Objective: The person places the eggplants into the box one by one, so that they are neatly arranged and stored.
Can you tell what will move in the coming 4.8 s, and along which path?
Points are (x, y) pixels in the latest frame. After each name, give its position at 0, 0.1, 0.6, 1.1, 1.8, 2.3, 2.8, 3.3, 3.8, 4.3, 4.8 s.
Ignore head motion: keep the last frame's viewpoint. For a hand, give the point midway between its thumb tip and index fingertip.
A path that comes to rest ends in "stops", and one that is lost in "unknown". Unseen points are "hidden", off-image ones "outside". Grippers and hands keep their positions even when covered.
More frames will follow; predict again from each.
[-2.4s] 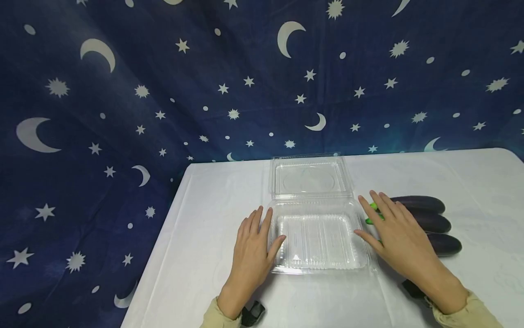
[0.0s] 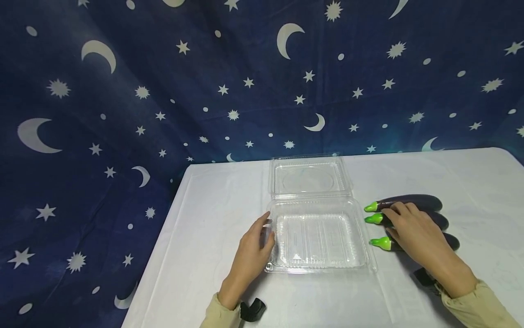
purple eggplant with green stem: (408, 220) (408, 220) (408, 220) (408, 219) (407, 217) (408, 209) (402, 202) (391, 202) (379, 203) (367, 203) (358, 203)
right hand: (389, 222) (390, 221) (392, 217) (391, 219) (389, 216) (392, 212) (388, 206) (377, 205) (365, 206) (352, 205) (343, 207)

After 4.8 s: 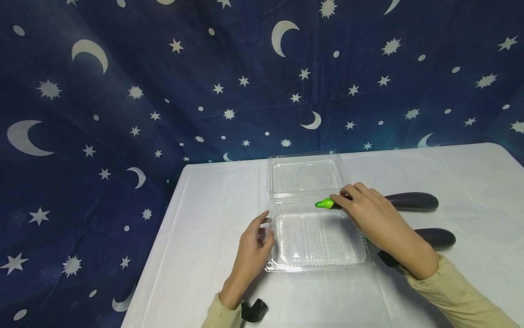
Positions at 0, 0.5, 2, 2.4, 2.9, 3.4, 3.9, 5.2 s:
purple eggplant with green stem: (355, 200) (346, 202) (322, 206) (319, 208) (318, 209) (318, 211) (315, 211) (315, 216)
right hand: (340, 205) (332, 206) (311, 210) (308, 212) (306, 214) (306, 214) (304, 214) (302, 222)

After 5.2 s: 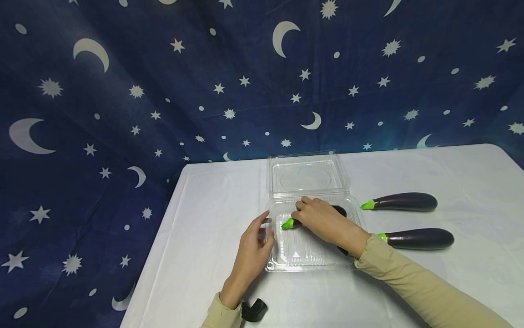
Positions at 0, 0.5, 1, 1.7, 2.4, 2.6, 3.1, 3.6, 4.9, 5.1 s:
right hand: (302, 221) (302, 224) (304, 222) (315, 219) (329, 216) (333, 216) (344, 217) (354, 224) (380, 232) (382, 233)

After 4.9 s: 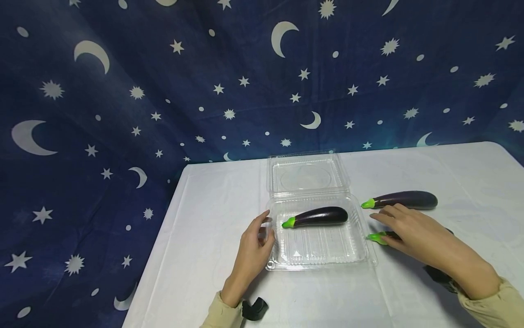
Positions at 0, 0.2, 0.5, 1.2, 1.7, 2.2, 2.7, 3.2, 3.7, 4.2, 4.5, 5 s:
purple eggplant with green stem: (412, 238) (412, 238) (412, 238) (412, 237) (411, 237) (412, 233) (412, 227) (414, 224) (418, 224) (412, 222) (407, 221) (391, 219)
right hand: (380, 231) (382, 232) (384, 233) (387, 241) (388, 243) (387, 235) (386, 230) (389, 230) (392, 230) (386, 227) (381, 226) (366, 225)

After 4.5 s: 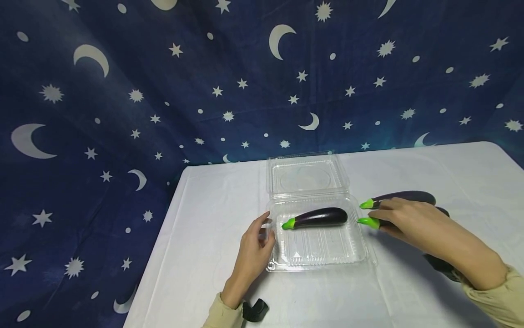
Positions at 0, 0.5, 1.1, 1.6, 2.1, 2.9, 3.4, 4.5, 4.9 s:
purple eggplant with green stem: (405, 220) (389, 218) (376, 216) (364, 216) (355, 217) (336, 220) (328, 222) (321, 227) (320, 229)
right hand: (380, 226) (365, 225) (354, 224) (344, 226) (334, 230) (317, 231) (310, 233) (303, 238) (302, 237)

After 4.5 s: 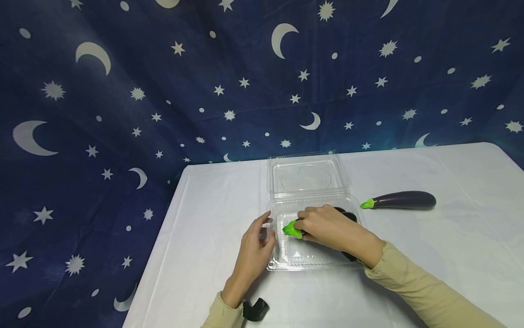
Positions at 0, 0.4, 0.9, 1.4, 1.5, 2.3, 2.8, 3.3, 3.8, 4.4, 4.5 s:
right hand: (304, 237) (303, 236) (301, 237) (300, 238) (301, 239) (300, 240) (302, 236) (313, 229) (324, 223) (335, 217) (337, 216)

